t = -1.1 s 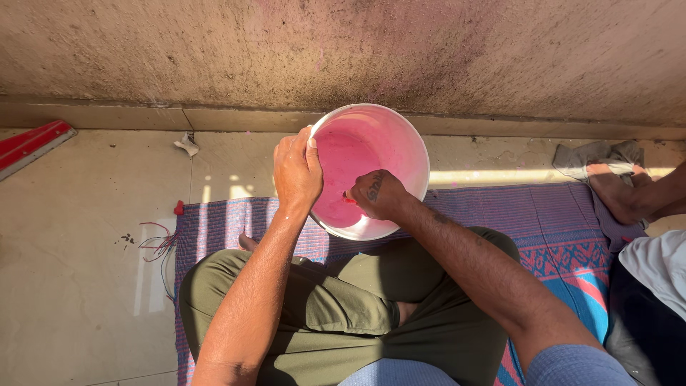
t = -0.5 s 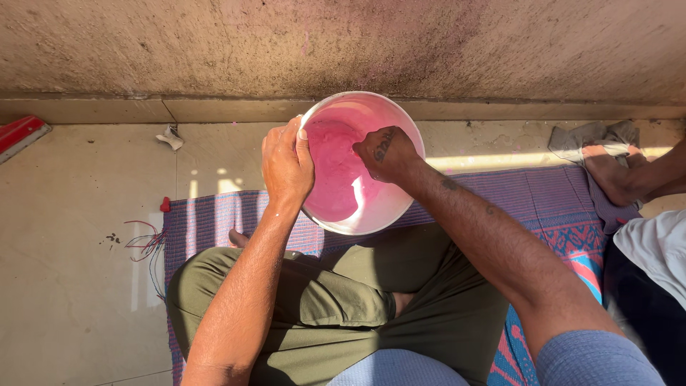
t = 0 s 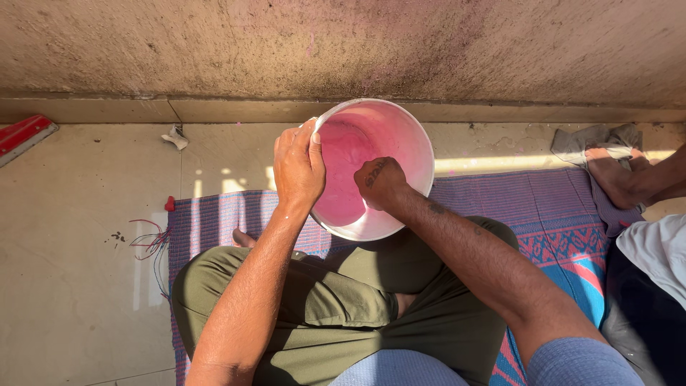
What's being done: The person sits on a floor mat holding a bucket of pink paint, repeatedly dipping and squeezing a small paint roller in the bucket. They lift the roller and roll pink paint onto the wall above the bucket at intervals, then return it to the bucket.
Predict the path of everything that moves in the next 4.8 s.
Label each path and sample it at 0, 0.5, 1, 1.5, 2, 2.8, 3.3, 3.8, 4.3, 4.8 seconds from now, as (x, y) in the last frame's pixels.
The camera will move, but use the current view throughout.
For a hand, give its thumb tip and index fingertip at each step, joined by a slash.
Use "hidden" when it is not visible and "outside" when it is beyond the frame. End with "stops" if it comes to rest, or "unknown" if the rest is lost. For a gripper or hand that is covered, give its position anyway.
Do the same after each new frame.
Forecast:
red-handled paint tool: (359, 181) (336, 162) (371, 157) (354, 200) (370, 169) (342, 193) (366, 175) (365, 169) (367, 194) (353, 175)
left hand: (315, 136)/(314, 119) (312, 135)/(310, 118) (313, 135)/(313, 118) (318, 137)/(316, 121) (318, 137)/(317, 121) (323, 137)/(321, 121) (323, 135)/(322, 120) (323, 136)/(323, 121) (328, 138)/(325, 122) (332, 140)/(327, 122)
right hand: (375, 191)/(374, 189) (340, 166)/(335, 156) (377, 160)/(379, 158) (358, 202)/(359, 201) (366, 180)/(373, 163) (350, 204)/(343, 183) (378, 179)/(371, 172) (380, 173)/(382, 173) (373, 199)/(376, 193) (344, 182)/(351, 176)

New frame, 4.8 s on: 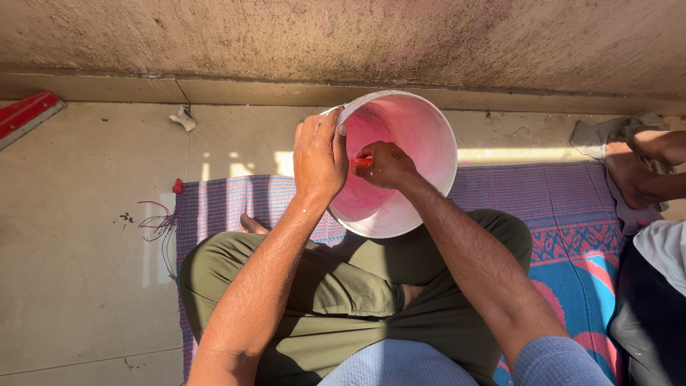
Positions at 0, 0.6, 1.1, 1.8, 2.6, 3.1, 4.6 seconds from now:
white plastic paint bucket: (392, 164) (390, 164) (390, 165) (388, 165) (385, 164) (357, 151) (355, 146)
red-handled paint tool: (362, 163) (381, 139) (385, 172) (356, 173) (355, 147) (338, 179) (354, 172)
left hand: (343, 127)/(339, 108) (339, 125)/(335, 109) (339, 126)/(336, 109) (336, 126)/(335, 110) (330, 126)/(329, 110) (295, 118)/(297, 103) (292, 117)/(292, 104)
right hand: (353, 170)/(361, 164) (383, 146)/(393, 138) (389, 172)/(395, 166) (354, 181)/(358, 166) (359, 151)/(362, 143) (341, 180)/(344, 178) (363, 176)/(361, 168)

